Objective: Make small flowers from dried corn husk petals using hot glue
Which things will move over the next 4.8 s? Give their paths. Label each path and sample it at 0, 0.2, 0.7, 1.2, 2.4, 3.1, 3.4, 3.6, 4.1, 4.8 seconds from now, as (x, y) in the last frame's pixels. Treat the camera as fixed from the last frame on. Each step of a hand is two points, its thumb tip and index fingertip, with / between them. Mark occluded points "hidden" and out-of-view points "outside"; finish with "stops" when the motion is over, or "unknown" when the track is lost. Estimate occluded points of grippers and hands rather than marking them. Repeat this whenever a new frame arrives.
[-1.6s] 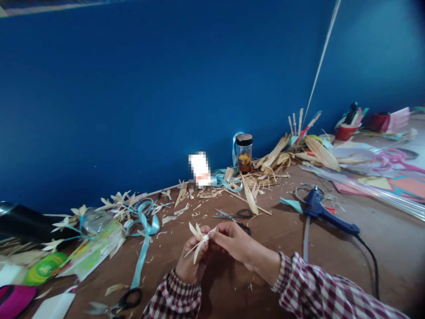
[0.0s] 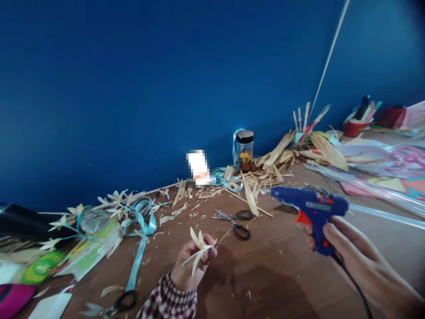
blue hot glue gun: (315, 208) (272, 241) (254, 244) (250, 249) (252, 250) (252, 246) (262, 249) (295, 229) (329, 211) (322, 213)
right hand: (325, 224)/(310, 231) (290, 252)/(275, 263) (269, 255)/(262, 266) (267, 266)/(256, 263) (269, 268)/(262, 267) (267, 264)/(264, 271) (277, 266)/(270, 266) (308, 249)/(302, 249) (339, 223)/(336, 210) (218, 263)/(210, 258)

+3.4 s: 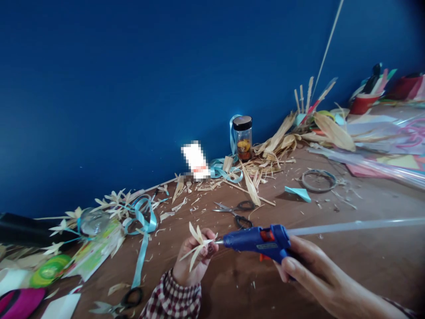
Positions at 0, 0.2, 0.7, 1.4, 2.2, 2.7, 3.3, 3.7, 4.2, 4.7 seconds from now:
corn husk flower: (199, 245) (197, 241) (200, 242) (205, 252) (209, 235) (215, 236) (213, 236) (207, 229) (211, 234) (206, 234)
blue hot glue gun: (264, 242) (298, 218) (333, 196) stops
left hand: (208, 250)/(208, 245) (205, 246)/(206, 239) (209, 249)/(208, 239) (212, 257)/(210, 252) (214, 241)/(213, 243) (216, 241)/(214, 244) (215, 243)/(215, 243) (210, 236)/(211, 232) (214, 240)/(214, 242) (213, 238)/(211, 238)
right hand: (281, 259)/(274, 259) (313, 239)/(306, 238) (346, 207)/(342, 194) (218, 260)/(210, 255) (212, 243)/(213, 243) (222, 229)/(222, 232) (221, 231)/(221, 236) (218, 237)/(217, 231) (223, 227)/(222, 237) (213, 276)/(214, 235)

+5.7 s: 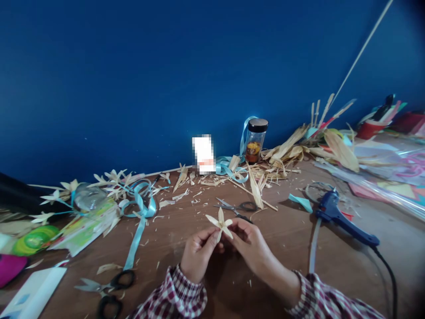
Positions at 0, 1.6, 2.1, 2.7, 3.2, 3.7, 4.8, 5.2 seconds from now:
corn husk flower: (221, 226) (239, 209) (235, 213) (234, 217) (230, 225) (230, 228) (224, 239) (227, 234)
left hand: (219, 233)/(225, 232) (155, 222)/(159, 220) (236, 238)/(238, 240) (170, 210)/(169, 209) (209, 230)/(222, 224) (216, 235)/(223, 233) (221, 226)/(224, 233) (220, 223)/(223, 228)
right hand: (223, 232)/(224, 231) (243, 219)/(242, 218) (241, 226)/(240, 226) (238, 225)/(237, 228) (233, 235)/(232, 234) (232, 234)/(231, 235) (225, 244)/(227, 244) (229, 237)/(227, 239)

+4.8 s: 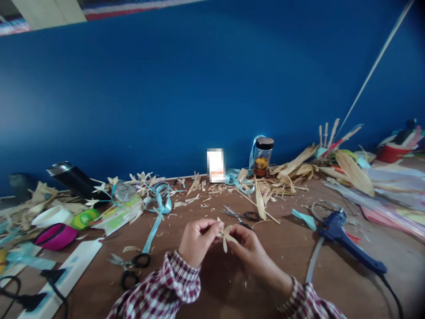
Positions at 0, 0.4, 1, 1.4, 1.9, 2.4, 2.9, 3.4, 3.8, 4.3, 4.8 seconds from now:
corn husk flower: (224, 235) (227, 232) (227, 234) (227, 234) (229, 227) (231, 223) (228, 228) stops
left hand: (222, 224)/(224, 231) (222, 220)/(224, 227) (222, 222)/(224, 229) (223, 223)/(225, 228) (219, 221)/(222, 219) (232, 231)/(231, 226) (227, 233)/(229, 229) (226, 235)/(226, 235) (227, 234)/(226, 233) (225, 235)/(225, 238) (226, 234)/(228, 239)
right hand: (224, 239)/(226, 241) (228, 234)/(227, 237) (229, 236)/(228, 240) (229, 236)/(228, 241) (231, 232)/(229, 235) (233, 228)/(233, 231) (229, 233)/(226, 230) (230, 236)/(227, 236) (231, 235)/(228, 238) stops

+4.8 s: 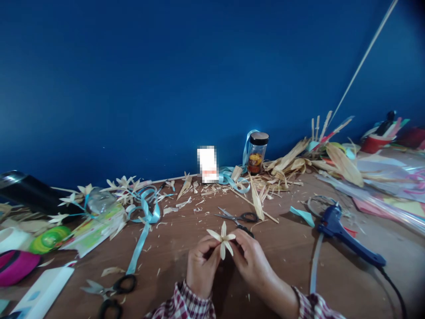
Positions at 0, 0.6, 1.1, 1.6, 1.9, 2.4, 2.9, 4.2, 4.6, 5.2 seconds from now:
corn husk flower: (223, 239) (218, 238) (222, 239) (220, 240) (218, 239) (220, 241) (219, 239) (228, 250) (231, 250) (234, 259)
left hand: (225, 245)/(227, 250) (219, 243)/(220, 248) (224, 244)/(227, 242) (222, 245)/(226, 245) (220, 244)/(224, 247) (221, 245)/(225, 247) (220, 243)/(224, 248) (226, 250)/(232, 244) (227, 251)/(234, 245) (230, 256)/(237, 259)
right hand: (229, 244)/(227, 250) (232, 248)/(230, 237) (233, 243)/(225, 243) (233, 243)/(224, 244) (232, 245)/(223, 245) (233, 246)/(224, 245) (232, 245)/(225, 245) (229, 235)/(230, 243) (235, 229)/(229, 243) (229, 241)/(233, 253)

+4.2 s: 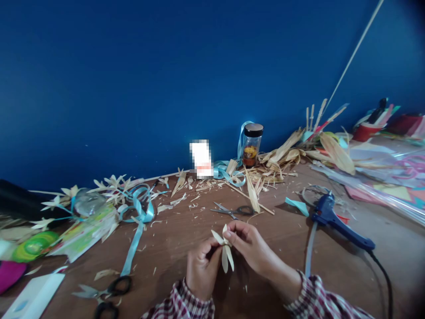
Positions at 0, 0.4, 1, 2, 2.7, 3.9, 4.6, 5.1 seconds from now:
corn husk flower: (224, 245) (227, 245) (231, 254) (219, 235) (218, 235) (215, 228) stops
blue hot glue gun: (328, 215) (328, 215) (328, 215) (328, 215) (328, 215) (350, 216) (382, 201) (380, 205)
left hand: (223, 245)/(228, 238) (224, 246)/(230, 240) (227, 250)/(234, 253) (221, 239)/(220, 242) (221, 240)/(219, 242) (220, 237)/(215, 234) stops
right hand: (225, 231)/(226, 238) (231, 224)/(225, 238) (225, 236)/(230, 247) (230, 227)/(227, 224) (229, 235)/(225, 238) (358, 249)/(355, 245) (394, 227)/(392, 217) (374, 230)/(361, 218)

